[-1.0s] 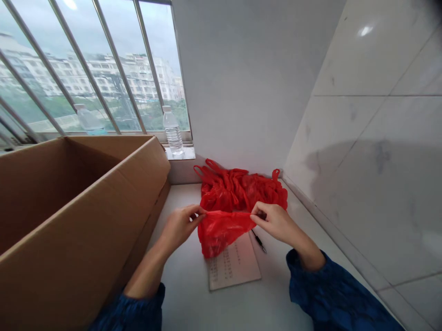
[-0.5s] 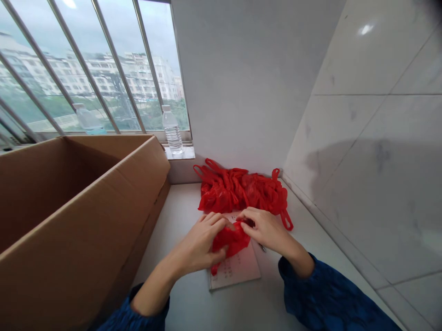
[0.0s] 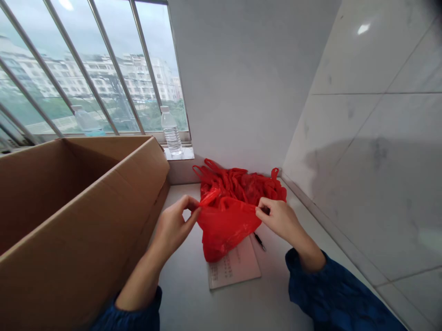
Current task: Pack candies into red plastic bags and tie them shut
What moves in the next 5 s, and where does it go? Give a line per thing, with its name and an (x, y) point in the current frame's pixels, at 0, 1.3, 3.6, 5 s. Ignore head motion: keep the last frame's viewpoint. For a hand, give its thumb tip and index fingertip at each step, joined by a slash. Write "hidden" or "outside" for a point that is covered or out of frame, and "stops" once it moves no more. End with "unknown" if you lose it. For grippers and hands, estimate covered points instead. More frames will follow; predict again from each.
red plastic bag of candies: (227, 228) (227, 239) (239, 249) (236, 257)
red and white candy packet: hidden hidden (228, 242) (230, 227)
left hand: (201, 210)/(199, 211) (193, 221)/(189, 238) (210, 245)/(203, 258) (222, 224)/(213, 237)
right hand: (257, 210)/(261, 216) (264, 214)/(266, 202) (227, 253)/(224, 237) (238, 243)/(228, 216)

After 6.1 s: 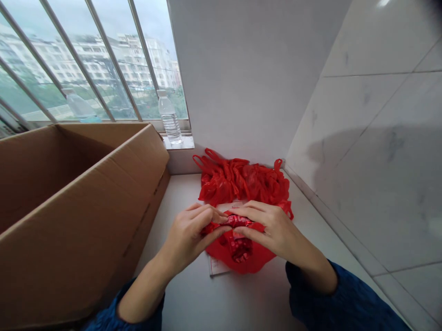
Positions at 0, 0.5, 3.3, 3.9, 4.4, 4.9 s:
red and white candy packet: (238, 221) (245, 245) hidden hidden hidden hidden
red candy packet with white circles: hidden hidden (237, 232) (238, 230) (236, 227) (241, 215)
left hand: (228, 227)/(223, 229) (220, 254)/(226, 243) (225, 234)/(221, 235) (226, 230)/(218, 237) (224, 231)/(219, 237) (215, 222)/(217, 226)
right hand: (237, 231)/(227, 216) (252, 251)/(247, 248) (245, 233)/(246, 234) (237, 242)/(235, 226) (238, 231)/(231, 232) (243, 231)/(237, 209)

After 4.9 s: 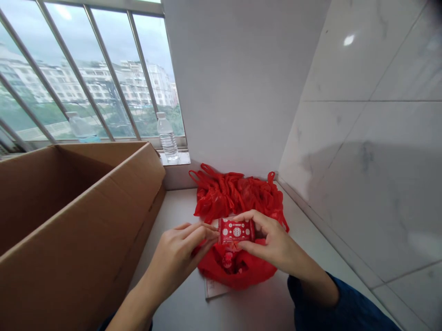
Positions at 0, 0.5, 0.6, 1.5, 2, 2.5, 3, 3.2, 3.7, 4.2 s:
red plastic bag of candies: (235, 263) (236, 264) (236, 265) (241, 256) (239, 258) (239, 251) (235, 243) (237, 242) (233, 246) (226, 247)
left hand: (212, 238)/(214, 242) (213, 238)/(212, 243) (213, 238)/(213, 242) (199, 236)/(194, 231) (187, 256)/(182, 245) unknown
right hand: (239, 246)/(233, 224) (239, 244)/(233, 224) (241, 244)/(233, 224) (291, 228)/(281, 216) (286, 231)/(283, 231) (321, 194)/(286, 199) (225, 224)/(233, 188) (231, 194)/(224, 197) (234, 213)/(235, 219) (235, 216)/(241, 220)

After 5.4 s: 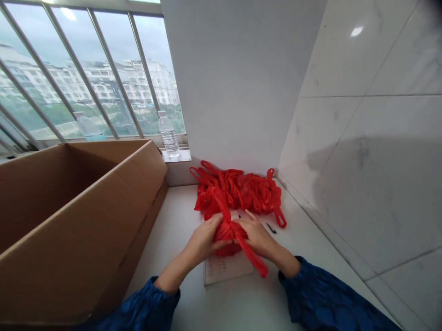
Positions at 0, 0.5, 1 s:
red plastic bag of candies: (228, 236) (225, 244) (226, 245)
left hand: (230, 244)/(230, 222) (220, 238)/(225, 224) (224, 242)/(227, 225)

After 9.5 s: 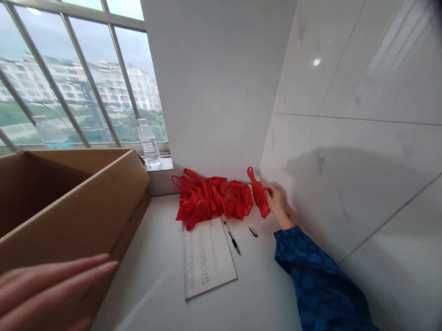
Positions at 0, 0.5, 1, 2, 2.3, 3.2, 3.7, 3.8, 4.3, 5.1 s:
red plastic bag of candies: (261, 198) (212, 233) (204, 239) (192, 244) (196, 253) (197, 252) (192, 250) (190, 249) (193, 253) (198, 256)
right hand: (264, 190)/(261, 189) (216, 213)/(211, 212) (208, 227)/(202, 229) (216, 240)/(218, 241) (204, 240)/(207, 236) (210, 234)/(210, 237) (222, 227)/(224, 224) (224, 223)/(227, 221) (203, 271)/(203, 237) (216, 256)/(208, 236)

